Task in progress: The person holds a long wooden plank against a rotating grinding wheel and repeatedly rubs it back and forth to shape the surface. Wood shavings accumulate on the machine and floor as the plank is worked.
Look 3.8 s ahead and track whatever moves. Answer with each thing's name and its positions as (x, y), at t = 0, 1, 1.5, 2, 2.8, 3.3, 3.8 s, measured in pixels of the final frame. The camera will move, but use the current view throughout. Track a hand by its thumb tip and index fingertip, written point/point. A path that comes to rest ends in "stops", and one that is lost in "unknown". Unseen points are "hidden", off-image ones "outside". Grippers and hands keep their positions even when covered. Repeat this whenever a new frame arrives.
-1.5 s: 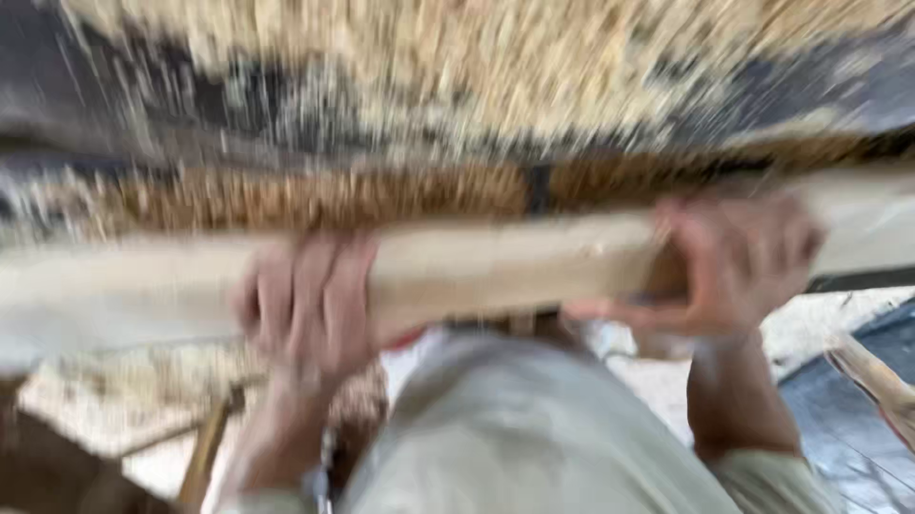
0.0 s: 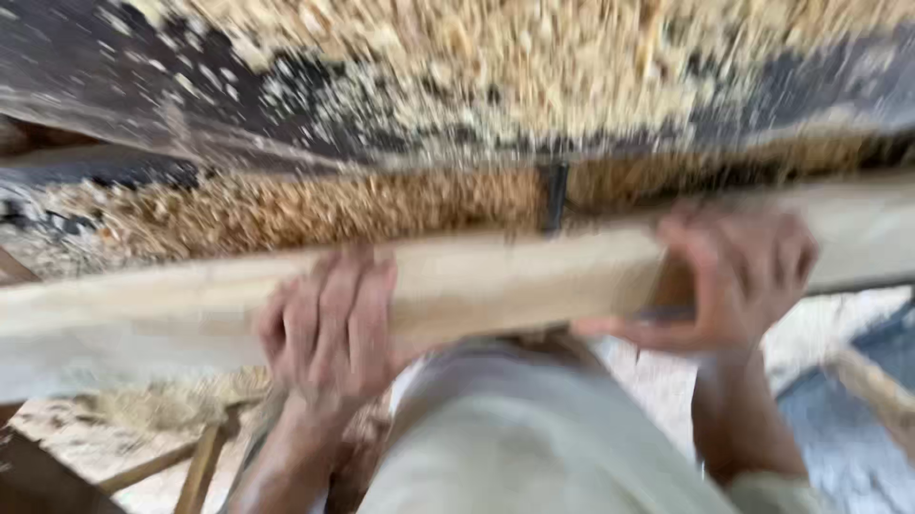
long pale wooden plank: (486, 283) (497, 305) (496, 308) (504, 294) (502, 340) (496, 313) (511, 322)
left hand: (458, 336)/(381, 276) (447, 327)/(371, 273) (449, 354)/(377, 300) (446, 366)/(373, 311) (443, 356)/(364, 308) (436, 349)/(362, 295) (447, 342)/(366, 284)
right hand: (578, 338)/(665, 253) (575, 339)/(663, 249) (565, 353)/(651, 275) (570, 362)/(653, 279) (555, 368)/(642, 276) (542, 362)/(641, 265) (573, 359)/(658, 271)

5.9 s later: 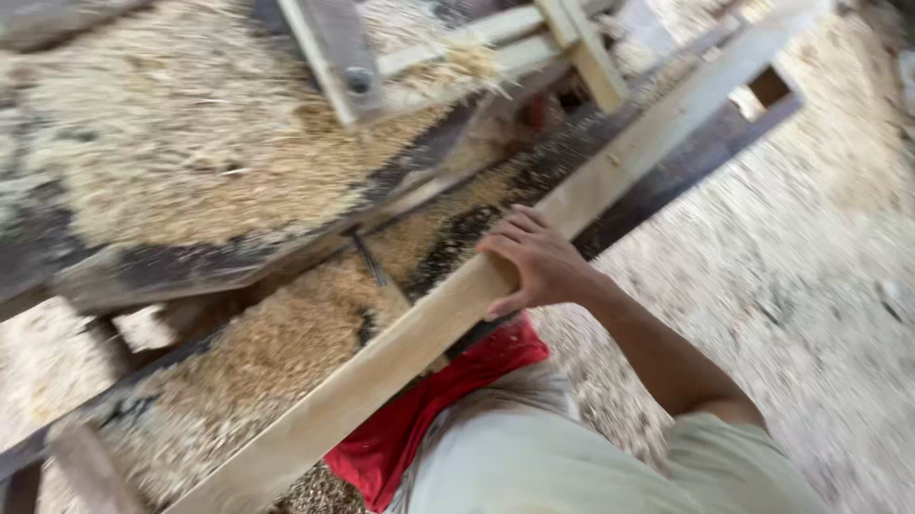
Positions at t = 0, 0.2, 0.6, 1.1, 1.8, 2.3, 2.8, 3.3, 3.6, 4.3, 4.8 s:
long pale wooden plank: (465, 297) (431, 312) (398, 358) (350, 376) (388, 341) (382, 317) (377, 318) (370, 319) (368, 319) (377, 314) (376, 322)
right hand: (493, 328)/(489, 252) (486, 302)/(482, 235) (464, 313)/(479, 274) (459, 308)/(476, 263) (423, 366)/(401, 304) (404, 339)/(415, 275) (400, 332)/(418, 273) (396, 330)/(417, 274) (397, 326)/(419, 272) (405, 324)/(423, 267) (400, 333)/(422, 280)

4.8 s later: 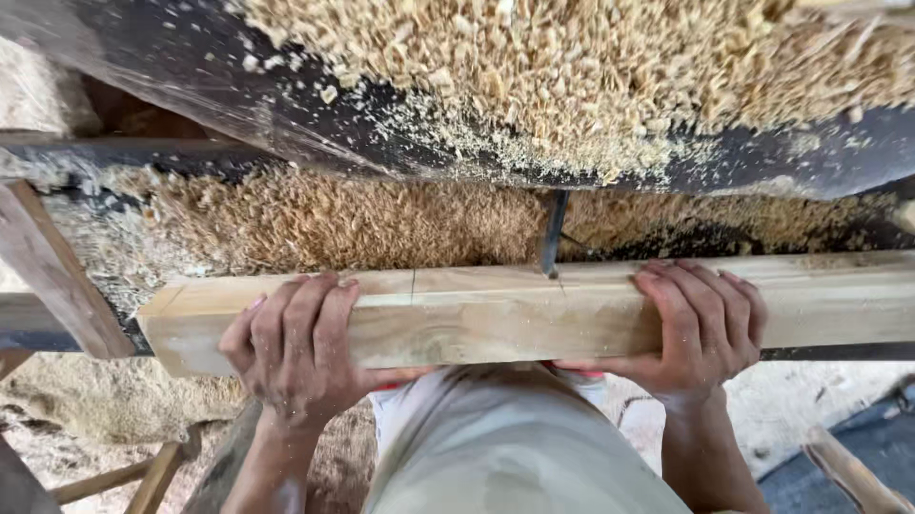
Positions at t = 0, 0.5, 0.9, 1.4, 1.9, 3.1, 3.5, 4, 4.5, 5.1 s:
long pale wooden plank: (529, 314) (525, 306) (524, 298) (533, 301) (526, 305) (545, 335) (529, 330) (522, 301) (532, 337) (529, 330)
left hand: (428, 372)/(349, 299) (431, 351)/(344, 288) (434, 342)/(342, 280) (426, 361)/(337, 295) (441, 354)/(352, 289) (448, 367)/(358, 301) (449, 378)/(367, 314) (451, 349)/(364, 286) (444, 384)/(356, 311) (454, 376)/(372, 309)
right hand: (559, 363)/(643, 291) (566, 349)/(644, 281) (574, 340)/(652, 267) (569, 342)/(660, 270) (571, 344)/(654, 278) (582, 364)/(662, 290) (583, 364)/(663, 296) (587, 344)/(662, 278) (585, 376)/(675, 300) (591, 364)/(666, 300)

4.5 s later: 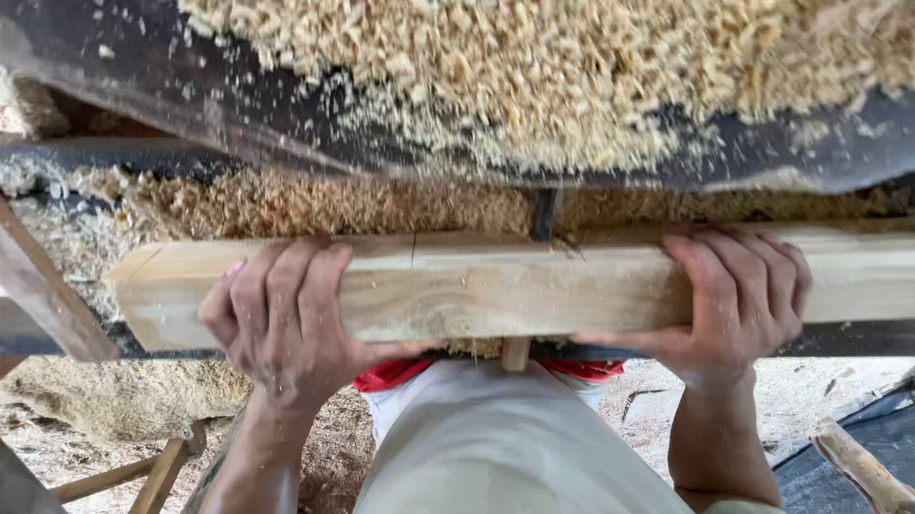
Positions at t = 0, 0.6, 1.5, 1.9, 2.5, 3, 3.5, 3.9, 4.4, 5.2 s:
long pale wooden plank: (522, 288) (519, 282) (527, 277) (534, 324) (525, 278) (529, 293) (532, 303) (527, 288) (533, 293) (528, 287)
left hand: (431, 337)/(339, 263) (440, 328)/(356, 260) (434, 331)/(347, 256) (457, 371)/(372, 296) (450, 324)/(364, 254) (450, 351)/(361, 273) (458, 360)/(378, 286) (457, 346)/(376, 267) (463, 358)/(373, 277) (461, 351)/(382, 269)
right hand: (576, 328)/(671, 248) (583, 317)/(663, 252) (603, 318)/(689, 235) (610, 348)/(679, 277) (601, 322)/(687, 254) (606, 349)/(691, 266) (626, 340)/(687, 272) (618, 326)/(695, 258) (626, 342)/(709, 263) (627, 327)/(704, 259)

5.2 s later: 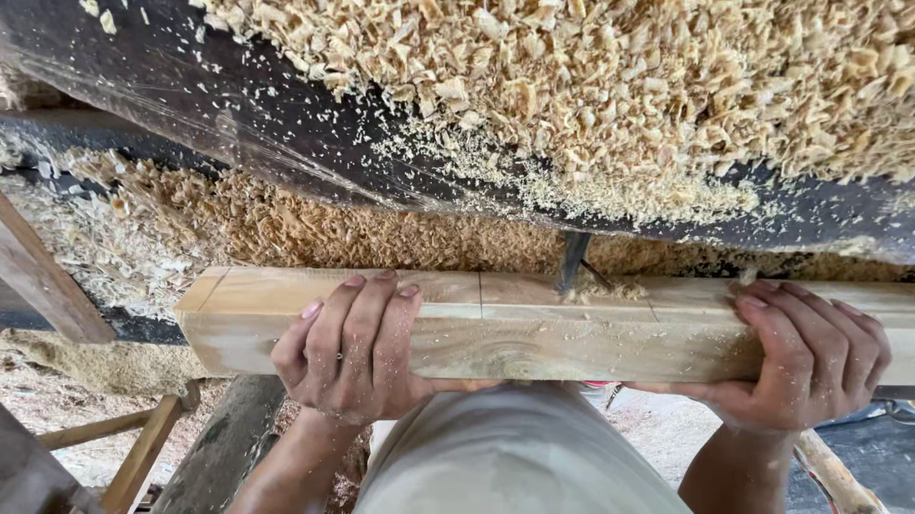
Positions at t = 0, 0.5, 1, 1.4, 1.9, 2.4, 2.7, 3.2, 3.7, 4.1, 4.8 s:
long pale wooden plank: (558, 328) (559, 334) (569, 371) (564, 338) (572, 326) (581, 367) (574, 349) (583, 342) (598, 374) (576, 351) (601, 390)
left hand: (485, 395)/(406, 300) (478, 385)/(403, 293) (499, 419)/(415, 324) (499, 397)/(418, 308) (496, 384)/(425, 285) (509, 414)/(428, 317) (516, 409)/(434, 309) (526, 401)/(437, 299) (516, 431)/(429, 331) (522, 416)/(442, 307) (520, 445)/(433, 329)
right hand: (656, 376)/(744, 312) (651, 367)/(755, 300) (663, 408)/(745, 343) (667, 391)/(758, 328) (661, 374)/(772, 300) (614, 397)/(703, 327) (606, 397)/(703, 333) (613, 388)/(713, 323) (639, 417)/(728, 346) (626, 395)/(712, 333) (627, 413)/(720, 347)

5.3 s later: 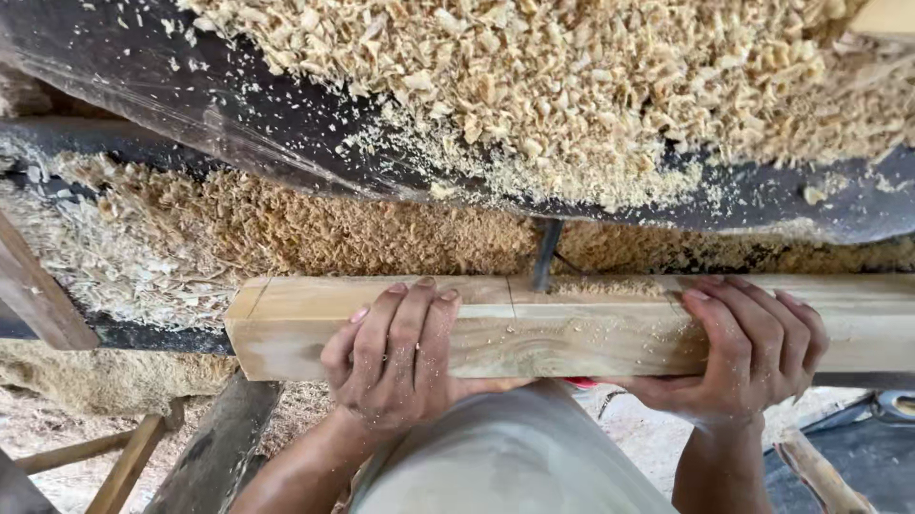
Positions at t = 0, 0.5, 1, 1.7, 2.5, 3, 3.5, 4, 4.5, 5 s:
long pale wooden plank: (572, 328) (572, 320) (586, 375) (568, 336) (591, 347) (579, 334) (582, 335) (583, 327) (607, 375) (591, 301)
left hand: (515, 391)/(442, 293) (521, 380)/(444, 282) (514, 413)/(434, 313) (524, 392)/(449, 303) (525, 394)/(443, 299) (531, 394)/(455, 304) (542, 393)/(459, 302) (539, 374)/(461, 283) (546, 405)/(450, 313) (533, 373)/(454, 282)
right hand: (613, 369)/(689, 307) (617, 360)/(700, 297) (623, 393)/(703, 320) (630, 375)/(704, 308) (639, 376)/(715, 305) (640, 366)/(711, 301) (646, 370)/(719, 305) (657, 365)/(729, 305) (623, 368)/(710, 295) (640, 348)/(719, 281)

